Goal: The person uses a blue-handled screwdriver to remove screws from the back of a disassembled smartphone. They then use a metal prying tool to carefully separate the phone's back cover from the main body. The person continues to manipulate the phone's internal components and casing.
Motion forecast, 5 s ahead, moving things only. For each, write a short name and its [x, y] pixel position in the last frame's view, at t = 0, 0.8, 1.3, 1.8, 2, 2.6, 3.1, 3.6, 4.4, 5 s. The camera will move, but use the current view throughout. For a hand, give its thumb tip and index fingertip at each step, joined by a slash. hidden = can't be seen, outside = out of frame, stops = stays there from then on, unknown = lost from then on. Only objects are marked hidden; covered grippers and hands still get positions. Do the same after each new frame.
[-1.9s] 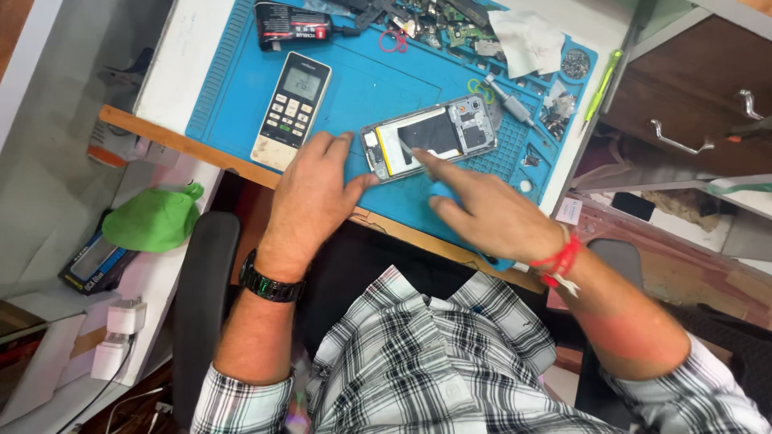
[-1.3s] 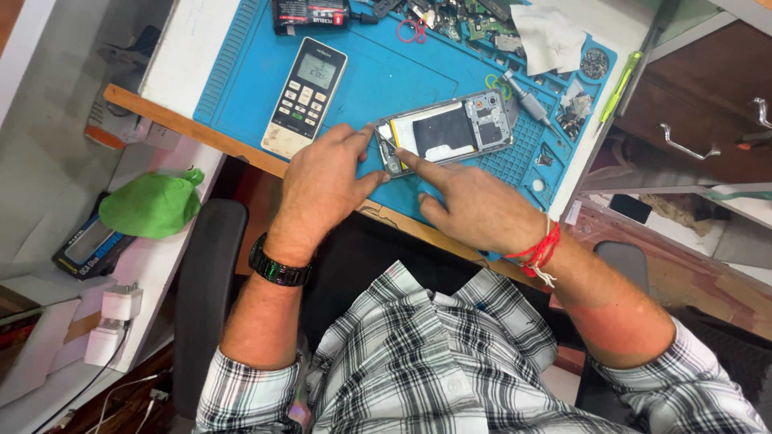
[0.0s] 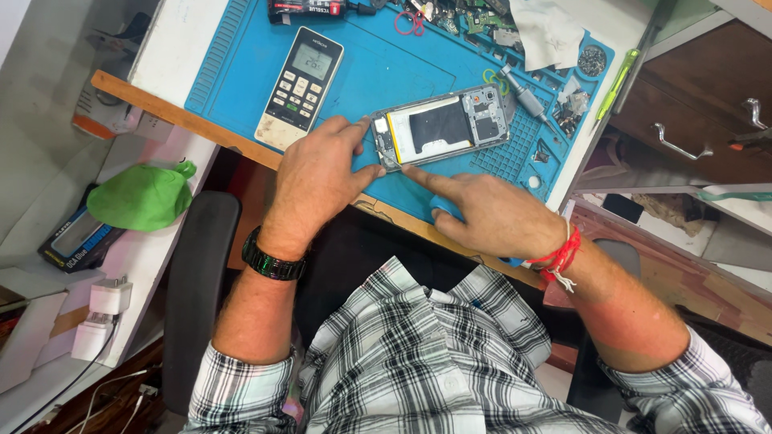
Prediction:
right hand: [441, 218]/[407, 163] [437, 221]/[405, 165] [437, 221]/[406, 165] [435, 226]/[405, 170] [427, 218]/[401, 160] [427, 212]/[397, 155] [429, 209]/[399, 153] [429, 208]/[398, 151] [428, 207]/[399, 151] [418, 195]/[392, 136]

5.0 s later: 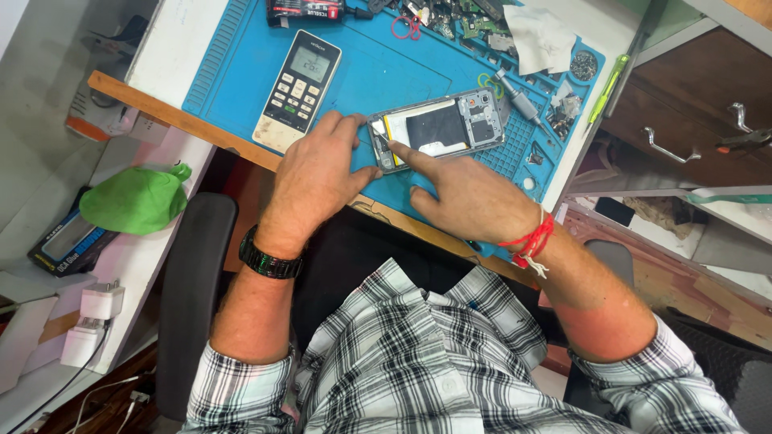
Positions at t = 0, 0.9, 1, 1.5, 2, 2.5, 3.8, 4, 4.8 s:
blue-handled tool with thin metal shaft: [442, 207] [441, 210] [440, 209] [436, 211] [444, 218] [442, 216] [458, 221] [479, 225] [496, 309]
left hand: [375, 176]/[363, 119] [375, 176]/[363, 120] [376, 175]/[363, 118] [375, 174]/[363, 119] [374, 177]/[363, 113] [372, 171]/[369, 112] [366, 160]/[372, 150] [380, 185]/[377, 183] [378, 304]/[372, 296]
right hand: [419, 195]/[393, 137] [419, 199]/[394, 142] [418, 197]/[393, 140] [414, 196]/[392, 141] [425, 216]/[397, 160] [423, 215]/[396, 160] [444, 229]/[412, 175] [463, 238]/[429, 184] [494, 338]/[440, 290]

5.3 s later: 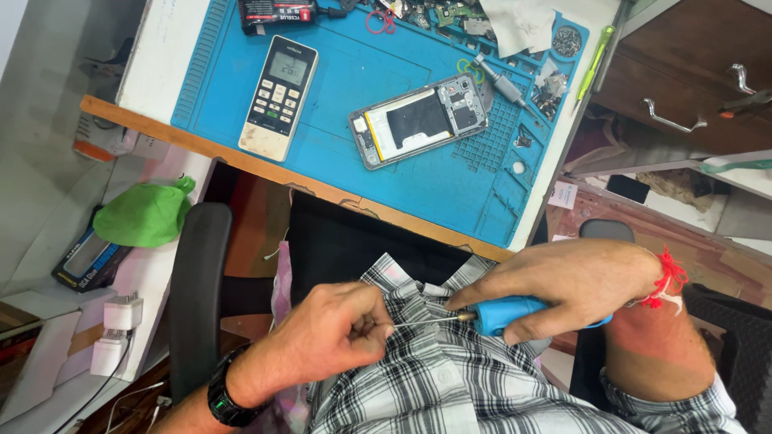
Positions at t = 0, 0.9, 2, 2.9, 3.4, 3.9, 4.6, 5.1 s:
opened smartphone body: [419, 122] [419, 122] [419, 122] [434, 120] [438, 127] [437, 128] [433, 131] [432, 132]
blue-handled tool with thin metal shaft: [501, 316] [470, 299] [549, 264] [675, 37] hidden hidden hidden hidden
left hand: [384, 335]/[375, 328] [371, 307]/[362, 300] [344, 137]/[340, 132] [418, 159]/[410, 90] [416, 165]/[416, 106] stops
right hand: [509, 347]/[452, 306] [503, 340]/[438, 299] [543, 294]/[524, 226] [690, 43]/outside outside outside outside outside

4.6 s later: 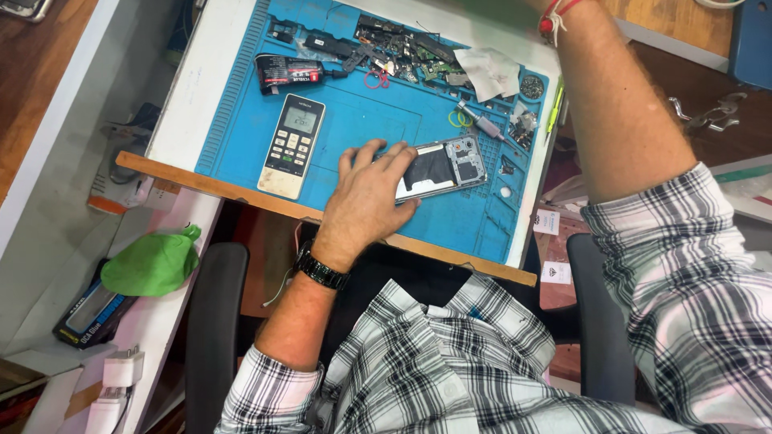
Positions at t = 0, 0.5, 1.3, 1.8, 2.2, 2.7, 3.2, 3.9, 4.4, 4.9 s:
opened smartphone body: [428, 170] [427, 170] [425, 173] [433, 178] [433, 178] [425, 183] [410, 197] stops
gray phone back cover: hidden hidden [428, 42] [389, 123] [381, 125] stops
gray metal precision screwdriver: [486, 125] [486, 125] [486, 125] [486, 125] [486, 125] [486, 125] [488, 133] [496, 91] [413, 97] [415, 101]
left hand: [415, 203]/[412, 150] [415, 204]/[410, 149] [410, 204]/[407, 157] [313, 169]/[292, 150] [304, 160]/[279, 144] [308, 163]/[280, 144] [322, 178]/[268, 139] [404, 217]/[403, 179] [419, 226]/[417, 182] [417, 224]/[420, 180]
right hand: [472, 22]/[479, 2] [482, 17]/[496, 3] [458, 86]/[462, 10] [426, 146]/[384, 71] [415, 144]/[387, 80] [438, 218]/[414, 153] [485, 144]/[487, 121] [485, 103]/[511, 65] [406, 117]/[438, 65] [407, 120]/[440, 65]

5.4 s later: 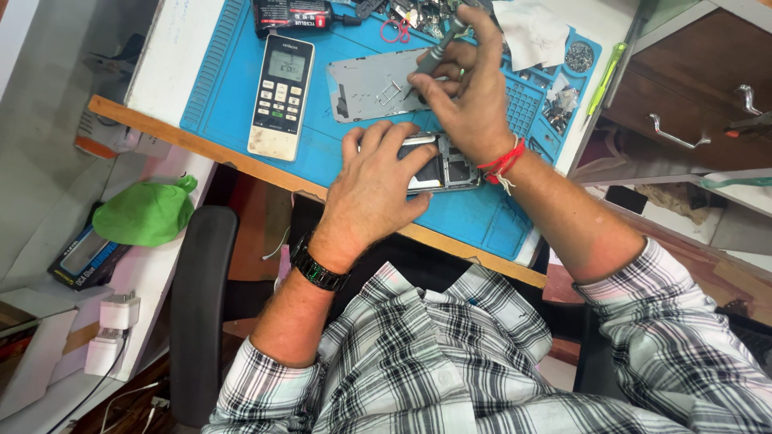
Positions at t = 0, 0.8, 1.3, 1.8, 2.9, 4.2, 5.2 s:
gray metal precision screwdriver: [434, 55] [437, 57] [523, 91] [519, 91] [501, 109] [491, 103] [493, 99]
left hand: [426, 197]/[432, 151] [424, 198]/[432, 153] [426, 197]/[438, 161] [428, 198]/[439, 161] [441, 188]/[439, 145] [380, 72]/[376, 68] [426, 147]/[426, 143]
right hand: [418, 79]/[466, 17] [426, 77]/[474, 17] [506, 107]/[565, 62] [504, 106]/[561, 61] [496, 123]/[519, 90] [480, 129]/[510, 76] [484, 123]/[524, 64]

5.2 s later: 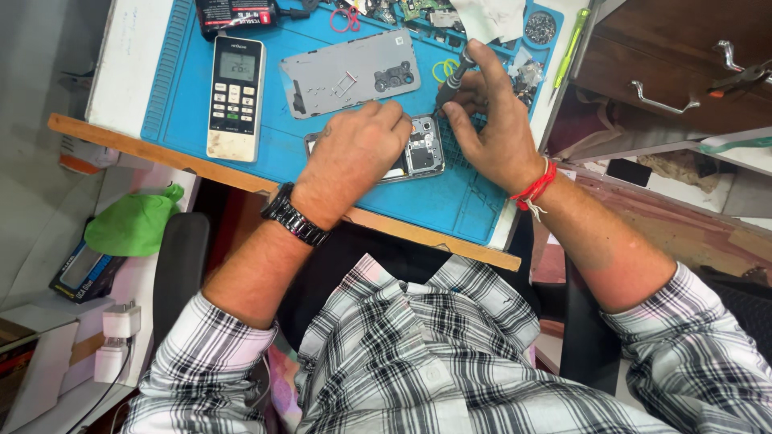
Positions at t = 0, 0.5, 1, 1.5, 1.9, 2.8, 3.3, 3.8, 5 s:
gray metal precision screwdriver: [454, 82] [458, 78] [463, 76] [460, 75] [461, 75] [455, 74] [440, 76] [437, 79] [411, 101]
left hand: [394, 136]/[394, 132] [388, 140]/[392, 123] [396, 142]/[401, 129] [392, 135]/[395, 122] [394, 133]/[396, 123] [394, 137]/[396, 122] [391, 145]/[402, 118] [396, 148]/[402, 125] [346, 116]/[339, 112]
right hand: [452, 107]/[479, 43] [448, 110]/[496, 45] [448, 107]/[506, 45] [446, 108]/[502, 44] [446, 109]/[501, 45] [442, 104]/[497, 38] [427, 108]/[475, 37] [426, 112]/[469, 40] [414, 117]/[411, 79]

